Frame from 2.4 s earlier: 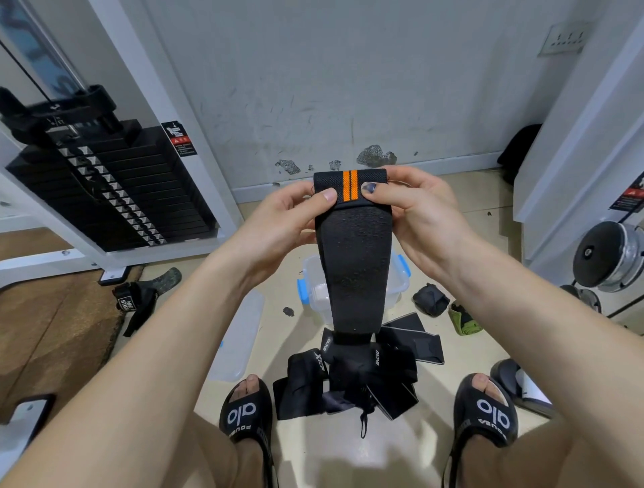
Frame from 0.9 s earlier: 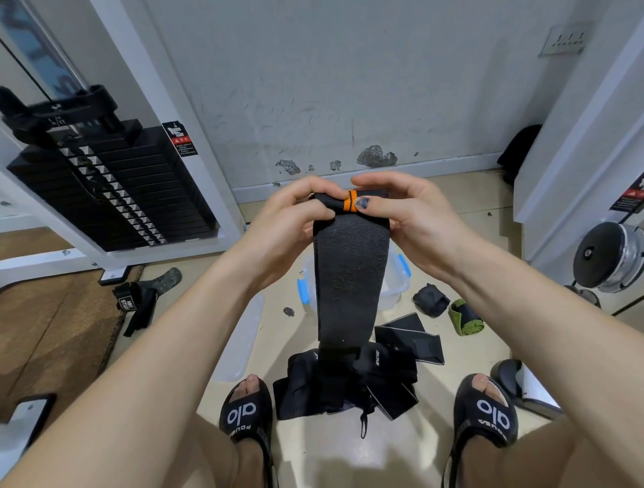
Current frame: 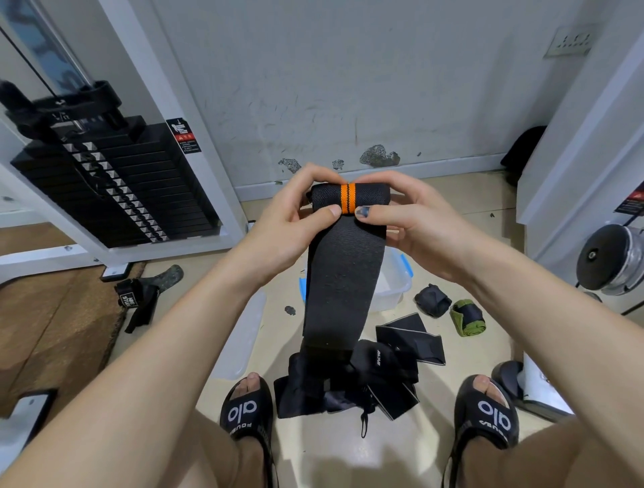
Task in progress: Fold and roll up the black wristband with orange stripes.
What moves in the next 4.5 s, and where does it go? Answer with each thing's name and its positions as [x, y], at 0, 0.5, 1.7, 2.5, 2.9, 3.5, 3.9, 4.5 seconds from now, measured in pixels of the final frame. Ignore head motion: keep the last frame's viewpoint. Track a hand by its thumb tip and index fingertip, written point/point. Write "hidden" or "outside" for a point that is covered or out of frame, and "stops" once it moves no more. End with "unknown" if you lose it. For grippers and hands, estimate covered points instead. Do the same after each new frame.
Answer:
black wristband with orange stripes: [345, 252] [353, 249] [345, 254] [352, 244] [347, 252] [346, 252] [353, 236] [352, 235]
left hand: [336, 209]/[344, 189] [342, 189]/[345, 195] [343, 184]/[339, 198] [337, 183]/[341, 191] [337, 181]/[336, 186] [343, 187]/[340, 182] [348, 201]/[345, 190] [341, 189]/[345, 190]
right hand: [359, 215]/[350, 190] [359, 210]/[356, 187] [352, 213]/[355, 181] [358, 205]/[356, 180] [353, 203]/[351, 180] [358, 199]/[354, 182] [365, 194]/[361, 184] [361, 211]/[367, 177]

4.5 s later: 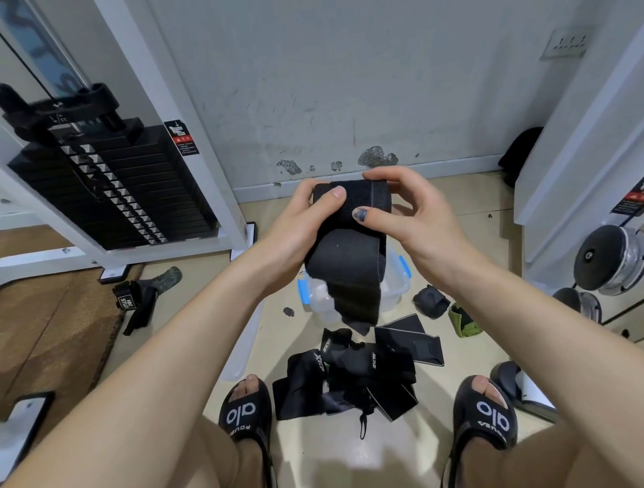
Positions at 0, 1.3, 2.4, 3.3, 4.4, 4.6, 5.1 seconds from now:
black wristband with orange stripes: [349, 237] [352, 246] [349, 247] [358, 249] [344, 247] [346, 236] [347, 254]
left hand: [339, 191]/[342, 192] [312, 168]/[345, 197] [309, 178]/[335, 198] [327, 179]/[355, 206] [321, 168]/[321, 204] [332, 176]/[332, 208] [338, 184]/[335, 206]
right hand: [358, 213]/[365, 179] [349, 238]/[352, 226] [346, 222]/[340, 228] [353, 223]/[358, 244] [350, 213]/[342, 221] [355, 200]/[360, 219] [356, 216]/[363, 209]

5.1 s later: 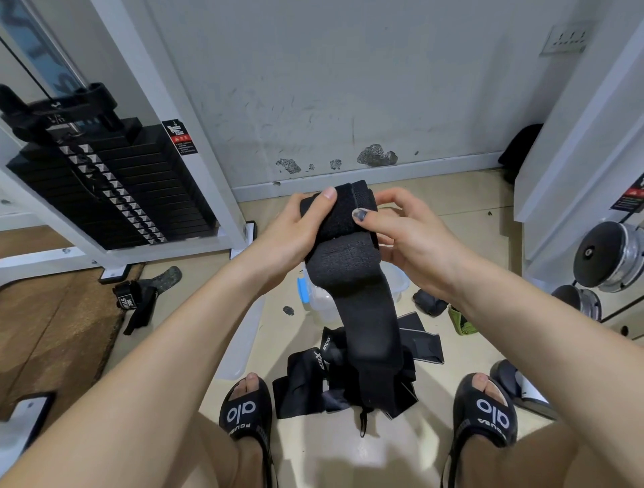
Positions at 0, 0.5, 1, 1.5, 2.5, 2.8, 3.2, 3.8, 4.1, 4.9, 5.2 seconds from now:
black wristband with orange stripes: [345, 252] [360, 239] [356, 234] [355, 223] [348, 233] [355, 228] [350, 231] [346, 231] [345, 227] [346, 213] [346, 207]
left hand: [335, 182]/[333, 204] [357, 204]/[347, 208] [358, 201]/[347, 197] [344, 168]/[353, 193] [354, 185]/[344, 196] [346, 176]/[368, 207] [355, 204]/[359, 220] [340, 188]/[359, 212] [346, 197]/[343, 201] [339, 190]/[333, 188] [347, 195]/[321, 182]
right hand: [354, 214]/[361, 206] [382, 174]/[354, 191] [372, 173]/[357, 185] [367, 181]/[363, 179] [356, 197]/[357, 209] [366, 190]/[364, 201] [369, 188]/[372, 197] [353, 241]/[366, 194] [350, 203]/[348, 197] [348, 240]/[351, 203] [346, 252]/[336, 242]

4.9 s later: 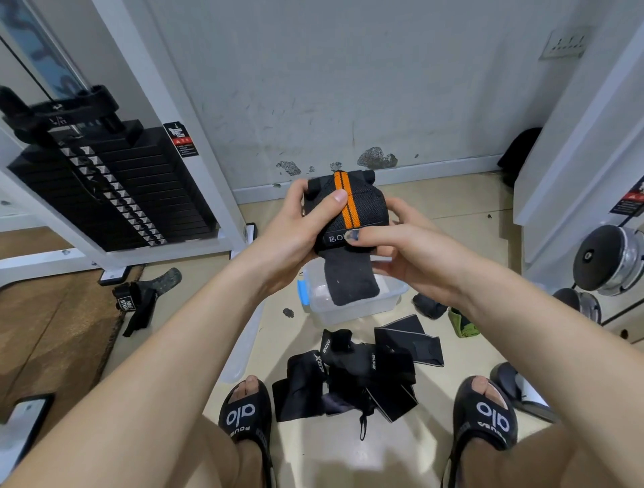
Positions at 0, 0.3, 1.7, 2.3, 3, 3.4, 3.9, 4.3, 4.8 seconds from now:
black wristband with orange stripes: [347, 216] [347, 211] [349, 260] [346, 255] [346, 235] [355, 252] [367, 241] [372, 246] [369, 248]
left hand: [341, 193]/[334, 192] [349, 198]/[323, 185] [342, 282]/[359, 223] [334, 276]/[343, 225] [358, 278]/[347, 203] [359, 274]/[351, 205] [364, 276]/[360, 189] [371, 227]/[372, 212] [357, 211]/[372, 215]
right hand: [349, 243]/[353, 206] [347, 255]/[337, 245] [357, 266]/[343, 262] [362, 262]/[358, 244] [361, 238]/[348, 198] [350, 236]/[365, 210] [348, 218]/[355, 211] [374, 208]/[364, 225] [371, 209]/[377, 234]

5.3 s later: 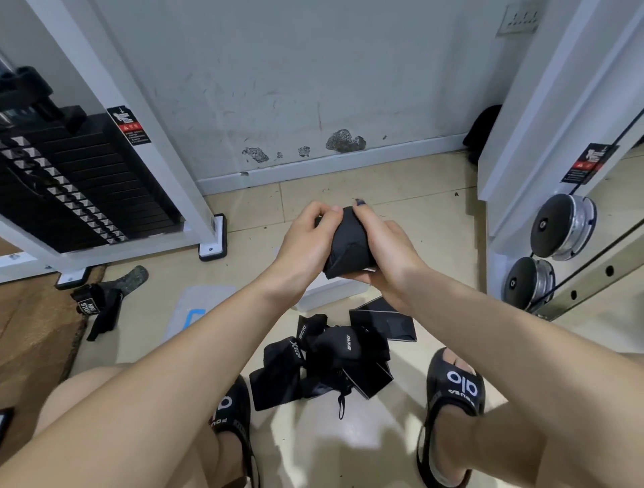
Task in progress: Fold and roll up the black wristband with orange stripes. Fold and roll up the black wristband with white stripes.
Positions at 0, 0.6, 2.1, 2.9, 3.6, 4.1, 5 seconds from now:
black wristband with orange stripes: [349, 244] [435, 280] [431, 322] stops
black wristband with white stripes: [378, 333] [378, 333] [367, 317] [353, 282] [297, 308] [302, 293] [285, 265]
left hand: [337, 206]/[340, 224] [393, 270]/[390, 281] [365, 360]/[382, 342] [333, 260]/[339, 267] [279, 253]/[292, 258] [239, 230]/[245, 229] [275, 265]/[288, 243]
right hand: [349, 205]/[349, 231] [440, 263]/[438, 275] [386, 331]/[385, 309] [382, 268]/[387, 272] [308, 309]/[296, 297] [335, 298]/[321, 285] [293, 236]/[292, 240]

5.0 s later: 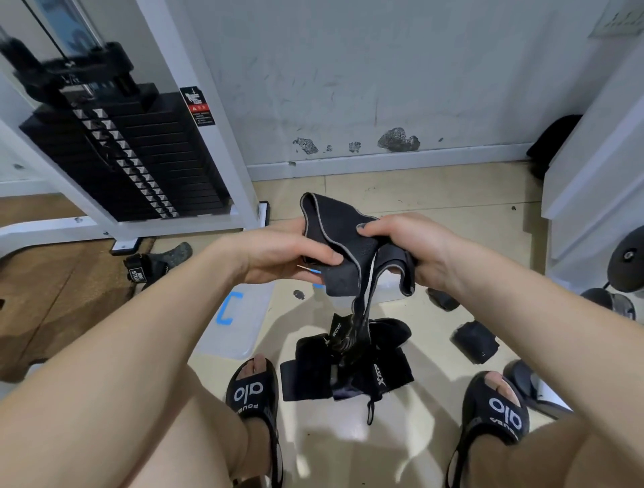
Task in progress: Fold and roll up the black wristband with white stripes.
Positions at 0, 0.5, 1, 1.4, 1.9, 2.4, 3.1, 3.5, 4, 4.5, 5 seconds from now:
black wristband with white stripes: [357, 267] [366, 275] [338, 291] [357, 275] [353, 274] [369, 277] [355, 266] [354, 265] [351, 264] [357, 258] [359, 251]
left hand: [338, 264]/[353, 243] [282, 236]/[294, 227] [310, 226]/[337, 220] [333, 201]/[328, 231] [322, 217]/[323, 202] [384, 213]/[366, 251] [334, 202]/[323, 210] [331, 196]/[318, 199] [333, 190]/[319, 191] [320, 184]/[337, 172] [332, 185]/[352, 168]
right hand: [358, 235]/[354, 240] [376, 268]/[387, 265] [357, 262]/[354, 227] [358, 238]/[369, 238] [392, 236]/[384, 210] [375, 221]/[381, 214] [352, 231]/[361, 268] [353, 223]/[367, 238] [351, 233]/[342, 234] [363, 226]/[353, 216] [360, 224]/[349, 215]

